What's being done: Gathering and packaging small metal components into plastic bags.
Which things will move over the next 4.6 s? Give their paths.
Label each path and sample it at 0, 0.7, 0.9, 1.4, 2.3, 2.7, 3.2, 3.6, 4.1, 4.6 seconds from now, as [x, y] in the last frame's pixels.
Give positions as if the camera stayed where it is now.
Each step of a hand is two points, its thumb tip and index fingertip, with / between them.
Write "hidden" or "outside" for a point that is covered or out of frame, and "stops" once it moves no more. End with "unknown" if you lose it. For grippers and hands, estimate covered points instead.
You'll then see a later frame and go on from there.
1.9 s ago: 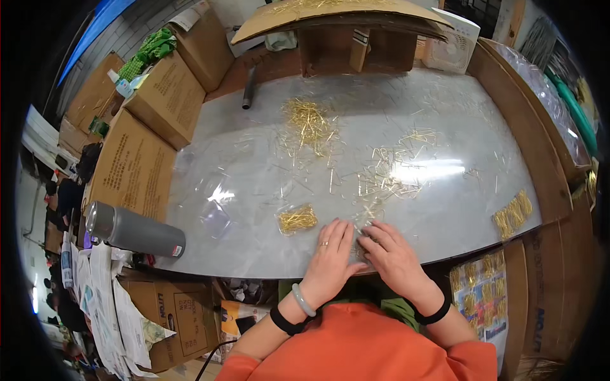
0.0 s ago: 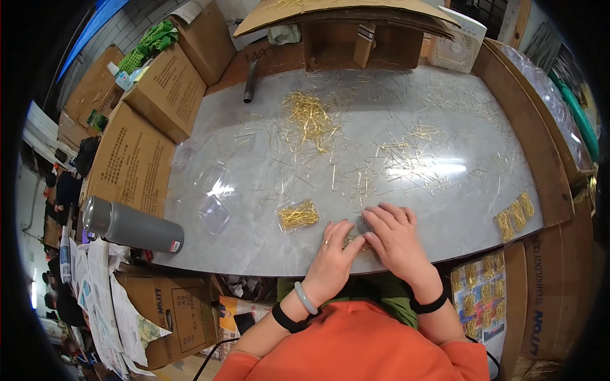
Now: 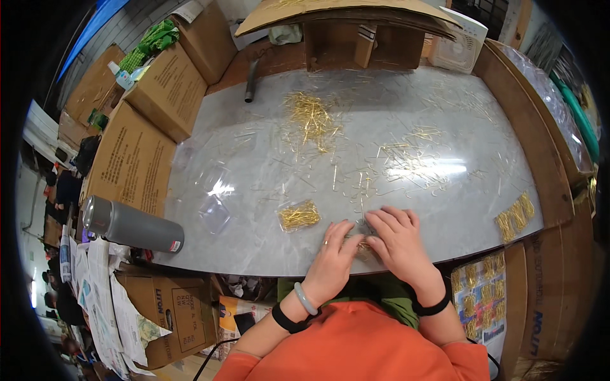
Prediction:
small bunch of gold metal hooks: [362, 246] [358, 250] [367, 247] [359, 244] [369, 238] [365, 238] [349, 244] [356, 241] [380, 242] [377, 245]
left hand: [354, 253]/[359, 233] [353, 262]/[353, 227] [353, 264]/[354, 227] [358, 256]/[351, 218] [356, 257]/[361, 227] [354, 250]/[358, 219] [349, 268]/[343, 227] [352, 254]/[349, 229] [370, 262]/[365, 224] [363, 258]/[366, 236]
right hand: [369, 241]/[370, 214] [370, 263]/[365, 240] [377, 258]/[377, 230] [371, 256]/[366, 232] [377, 249]/[369, 224] [374, 244]/[371, 222] [365, 251]/[357, 236] [372, 250]/[364, 237] [392, 263]/[387, 228] [381, 256]/[379, 229]

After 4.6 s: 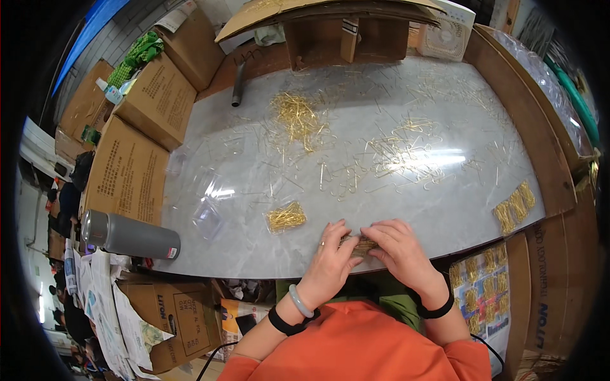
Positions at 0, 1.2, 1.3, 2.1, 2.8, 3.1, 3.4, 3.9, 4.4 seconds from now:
small bunch of gold metal hooks: [364, 245] [340, 248] [340, 248] [344, 242] [352, 221] stops
clear plastic tray of gold hooks: [285, 217] [285, 217] [285, 217] [285, 217] [298, 227] [326, 252] [321, 260] [324, 264] [344, 266]
left hand: [355, 257]/[356, 235] [331, 262]/[322, 257] [331, 261]/[322, 257] [341, 253]/[338, 251] [279, 236]/[284, 233] [302, 257]/[310, 253] [295, 251]/[313, 238] [307, 251]/[323, 243] [318, 249]/[337, 245]
right hand: [374, 254]/[368, 227] [363, 257]/[355, 236] [362, 257]/[355, 237] [367, 249]/[361, 234] [371, 231]/[368, 215] [340, 255]/[342, 228] [343, 264]/[338, 246] [340, 270]/[331, 252] [375, 236]/[365, 220]

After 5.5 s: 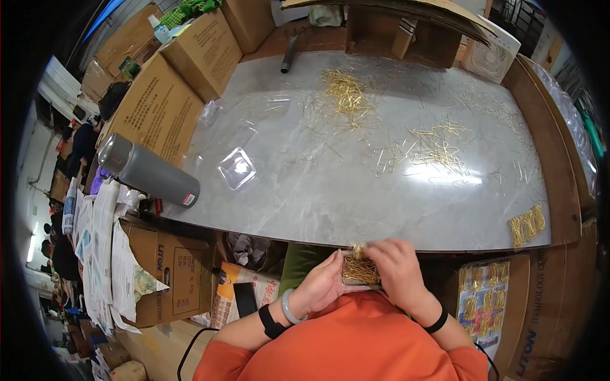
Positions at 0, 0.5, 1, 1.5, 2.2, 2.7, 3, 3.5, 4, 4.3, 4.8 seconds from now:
clear plastic tray of gold hooks: [361, 270] [358, 216] [357, 217] [366, 213] [369, 213] [369, 213] [369, 214] [365, 211] [363, 217] stops
left hand: [341, 251]/[361, 251] [343, 200]/[352, 198] [365, 229]/[348, 185] [364, 225]/[354, 192] [363, 229]/[358, 202] [364, 228]/[358, 197] [364, 229]/[359, 199] [360, 228]/[359, 200] [364, 230]/[359, 200] [364, 231]/[362, 208] [363, 230]/[369, 209]
right hand: [379, 263]/[368, 249] [372, 222]/[363, 208] [373, 223]/[363, 205] [379, 220]/[386, 192] [387, 215]/[390, 199] [389, 208]/[387, 194] [386, 208]/[385, 195] [364, 225]/[376, 193] [373, 208]/[375, 183] [376, 209]/[377, 185] [380, 207]/[381, 182]

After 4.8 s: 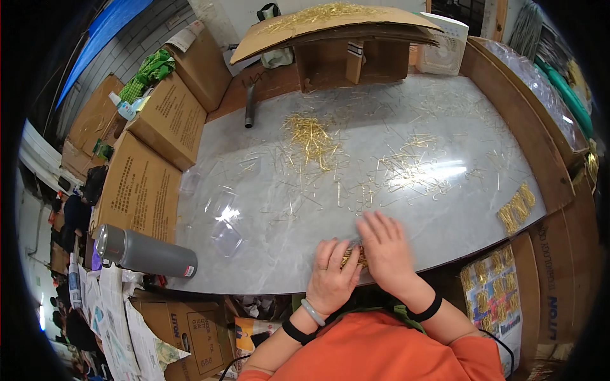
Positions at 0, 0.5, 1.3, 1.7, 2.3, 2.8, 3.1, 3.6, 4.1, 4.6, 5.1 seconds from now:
clear plastic tray of gold hooks: [356, 256] [361, 252] [365, 248] [366, 249] [367, 244] [371, 244] [368, 247] [368, 248] [363, 258] [360, 255] [365, 247]
left hand: [357, 267]/[357, 247] [351, 261]/[338, 241] [375, 262]/[357, 232] [372, 260]/[357, 234] [366, 258]/[360, 236] [370, 260]/[364, 236] [370, 263]/[363, 236] [364, 261]/[359, 238] [367, 272]/[351, 231] [340, 271]/[325, 238] [344, 257]/[341, 250]
right hand: [367, 242]/[362, 220] [382, 243]/[382, 230] [384, 245]/[388, 242] [389, 239]/[389, 232] [385, 259]/[386, 254] [388, 246]/[385, 227] [380, 252]/[379, 233] [379, 254]/[381, 237] [372, 263]/[372, 244] [351, 276]/[357, 241] [360, 265]/[363, 234]

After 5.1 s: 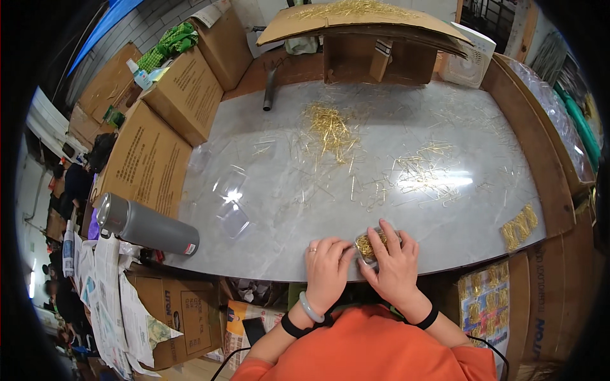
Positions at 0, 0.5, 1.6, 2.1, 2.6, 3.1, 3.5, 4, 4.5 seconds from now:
clear plastic tray of gold hooks: [372, 244] [369, 245] [373, 242] [375, 241] [383, 237] [384, 239] [378, 243] [370, 240] [376, 241]
left hand: [350, 252]/[347, 244] [350, 247]/[345, 246] [360, 260]/[360, 242] [367, 258]/[359, 224] [375, 253]/[375, 228] [372, 252]/[373, 227] [368, 256]/[369, 222] [372, 266]/[349, 212] [357, 259]/[336, 210]
right hand: [364, 262]/[371, 231] [362, 262]/[369, 232] [367, 260]/[376, 228] [374, 259]/[380, 226] [393, 251]/[396, 230] [386, 258]/[391, 233] [373, 264]/[385, 230] [364, 247]/[378, 221] [362, 256]/[375, 225]

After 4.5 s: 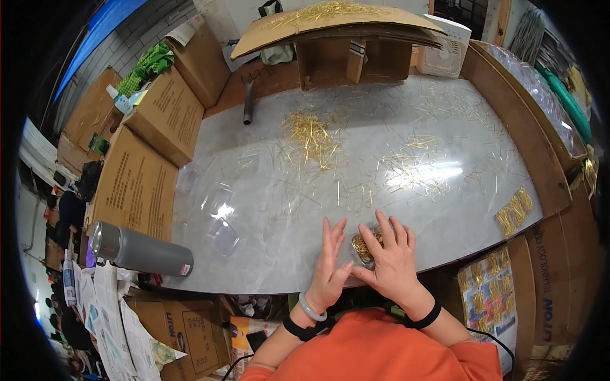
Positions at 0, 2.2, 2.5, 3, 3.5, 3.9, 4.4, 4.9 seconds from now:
clear plastic tray of gold hooks: [368, 244] [482, 232] [480, 228] [487, 241] [506, 334] [493, 331] [499, 332] [499, 332]
clear plastic tray of gold hooks: [505, 222] [505, 222] [506, 220] [511, 230] [524, 327] [511, 324] [516, 323] [516, 323]
left hand: [351, 264]/[324, 217] [370, 266]/[356, 229] [370, 265]/[355, 228] [365, 261]/[353, 227] [350, 250]/[340, 220] [345, 245]/[336, 217] [345, 253]/[340, 224] [356, 256]/[344, 227]
right hand: [356, 260]/[365, 228] [498, 233]/[493, 237] [498, 231]/[492, 239] [502, 245]/[499, 250] [514, 340]/[510, 342] [503, 335]/[498, 339] [520, 313]/[516, 316] [521, 210]/[518, 216]

